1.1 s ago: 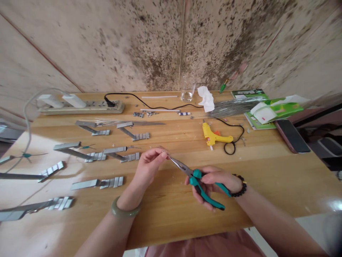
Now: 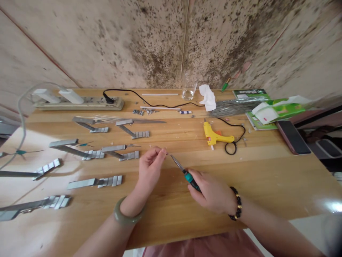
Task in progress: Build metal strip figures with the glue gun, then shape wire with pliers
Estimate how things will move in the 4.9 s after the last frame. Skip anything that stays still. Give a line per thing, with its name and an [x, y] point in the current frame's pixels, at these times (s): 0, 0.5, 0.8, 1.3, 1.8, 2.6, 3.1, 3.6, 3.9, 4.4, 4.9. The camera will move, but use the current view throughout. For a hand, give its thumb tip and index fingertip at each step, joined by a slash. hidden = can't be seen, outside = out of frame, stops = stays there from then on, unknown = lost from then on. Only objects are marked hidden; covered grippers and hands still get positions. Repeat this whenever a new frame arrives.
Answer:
teal-handled needle-nose pliers: [188, 176] [189, 175] [191, 179] [195, 178] [195, 178] [190, 178] [188, 174] [192, 181] [193, 180] [193, 179] [191, 181]
left hand: [165, 150]/[165, 158] [160, 147]/[163, 151] [161, 149]/[164, 153] [162, 152]/[166, 156] [163, 152]/[166, 156] [164, 151]/[165, 156] [161, 146]/[163, 151] [163, 149]/[165, 153] [163, 150]/[166, 155] [164, 151]/[166, 157] [165, 151]/[166, 158]
right hand: [190, 185]/[184, 174] [190, 185]/[181, 176] [202, 181]/[184, 187] [207, 178]/[187, 188] [206, 180]/[187, 189] [192, 188]/[183, 174] [189, 186]/[181, 170] [203, 184]/[183, 189] [204, 182]/[184, 188] [202, 183]/[184, 187] [193, 192]/[182, 186]

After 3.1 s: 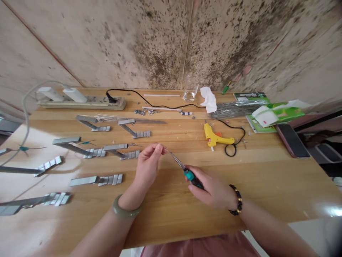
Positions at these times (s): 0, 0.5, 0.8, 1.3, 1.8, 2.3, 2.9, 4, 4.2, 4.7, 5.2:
teal-handled needle-nose pliers: [189, 174] [192, 180] [193, 180] [193, 179] [191, 181] [190, 177] [191, 179] [191, 177] [191, 177] [189, 175] [190, 170]
left hand: [162, 146]/[164, 151] [164, 149]/[166, 153] [165, 150]/[167, 155] [165, 151]/[168, 156] [166, 150]/[167, 158] [167, 149]/[167, 152] [164, 148]/[164, 152] [163, 147]/[168, 151] [163, 147]/[168, 150] [167, 149]/[167, 155] [167, 148]/[165, 155]
right hand: [190, 186]/[181, 170] [204, 184]/[183, 188] [205, 182]/[184, 188] [203, 183]/[184, 186] [193, 191]/[182, 186] [191, 188]/[181, 172] [200, 188]/[182, 185] [195, 186]/[181, 180] [193, 185]/[181, 179] [189, 184]/[182, 168] [192, 177]/[186, 160]

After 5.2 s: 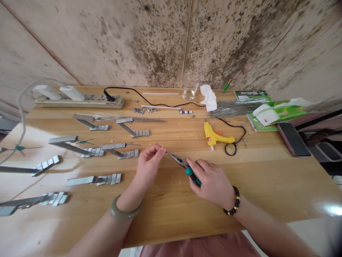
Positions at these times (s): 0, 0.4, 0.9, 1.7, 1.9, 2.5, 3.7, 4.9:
right hand: [191, 177]/[186, 159] [190, 188]/[181, 177] [197, 187]/[181, 180] [196, 186]/[180, 179] [196, 186]/[180, 180] [196, 186]/[180, 179] [191, 188]/[182, 181] [193, 188]/[180, 179]

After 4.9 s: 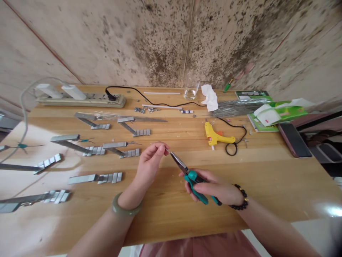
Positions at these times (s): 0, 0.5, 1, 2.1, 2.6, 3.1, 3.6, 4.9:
teal-handled needle-nose pliers: [190, 176] [190, 175] [190, 175] [193, 168] [191, 170] [190, 173] [190, 174] [192, 167]
short thin wire piece: [166, 148] [168, 149] [168, 150] [166, 145] [169, 150] [170, 153] [169, 154] [173, 151]
left hand: [163, 147]/[167, 150] [167, 149]/[170, 151] [167, 150]/[171, 151] [167, 146]/[170, 144] [170, 152]/[169, 139] [170, 155]/[175, 141] [171, 157]/[177, 142] [171, 156]/[172, 161]
right hand: [193, 187]/[181, 179] [193, 186]/[182, 179] [193, 187]/[182, 179] [191, 180]/[184, 169] [189, 182]/[184, 163] [190, 187]/[182, 168] [189, 187]/[181, 170] [191, 177]/[186, 160]

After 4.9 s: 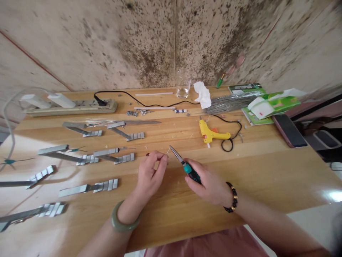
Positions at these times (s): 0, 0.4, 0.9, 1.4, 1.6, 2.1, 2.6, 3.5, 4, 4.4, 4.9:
left hand: [165, 158]/[167, 163] [169, 159]/[169, 157] [167, 154]/[166, 157] [168, 159]/[169, 159] [167, 159]/[170, 161] [167, 157]/[168, 160] [164, 154]/[166, 158] [164, 155]/[171, 157] [167, 156]/[169, 162] [161, 153]/[164, 158] [162, 154]/[164, 163]
right hand: [187, 177]/[181, 161] [186, 178]/[180, 163] [185, 180]/[179, 164] [186, 180]/[179, 164] [186, 179]/[180, 164] [187, 180]/[180, 167] [186, 181]/[180, 166] [187, 178]/[181, 167] [187, 176]/[181, 167] [186, 178]/[185, 176] [185, 182]/[182, 178]

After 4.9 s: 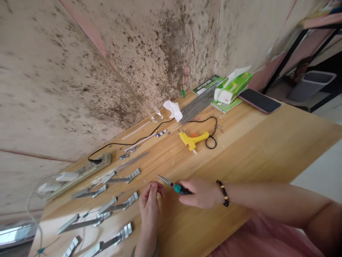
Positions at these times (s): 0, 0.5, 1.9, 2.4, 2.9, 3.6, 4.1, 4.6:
right hand: [181, 200]/[179, 197] [180, 192]/[178, 191] [181, 197]/[179, 192] [181, 195]/[176, 188] [182, 196]/[177, 189] [182, 192]/[179, 190] [183, 193]/[179, 190] [182, 193]/[176, 187]

